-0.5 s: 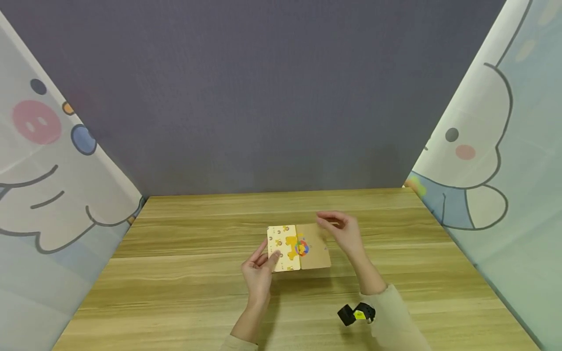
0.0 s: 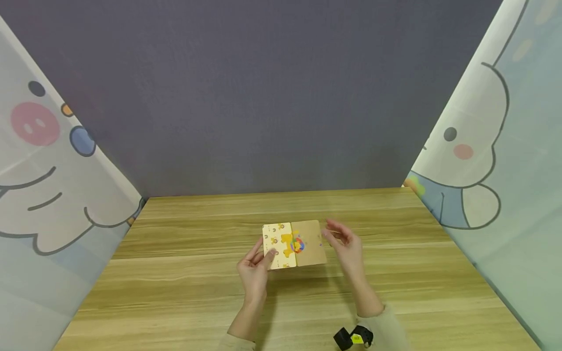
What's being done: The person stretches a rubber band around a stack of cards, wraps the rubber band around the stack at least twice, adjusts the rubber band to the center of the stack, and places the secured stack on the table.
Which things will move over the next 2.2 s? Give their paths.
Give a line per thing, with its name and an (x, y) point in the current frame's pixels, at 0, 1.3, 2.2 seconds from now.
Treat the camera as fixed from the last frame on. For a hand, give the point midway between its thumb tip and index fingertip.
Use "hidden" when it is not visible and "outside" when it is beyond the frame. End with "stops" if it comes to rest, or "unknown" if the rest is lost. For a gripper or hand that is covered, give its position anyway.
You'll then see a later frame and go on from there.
right hand: (326, 230) (315, 237) (313, 236)

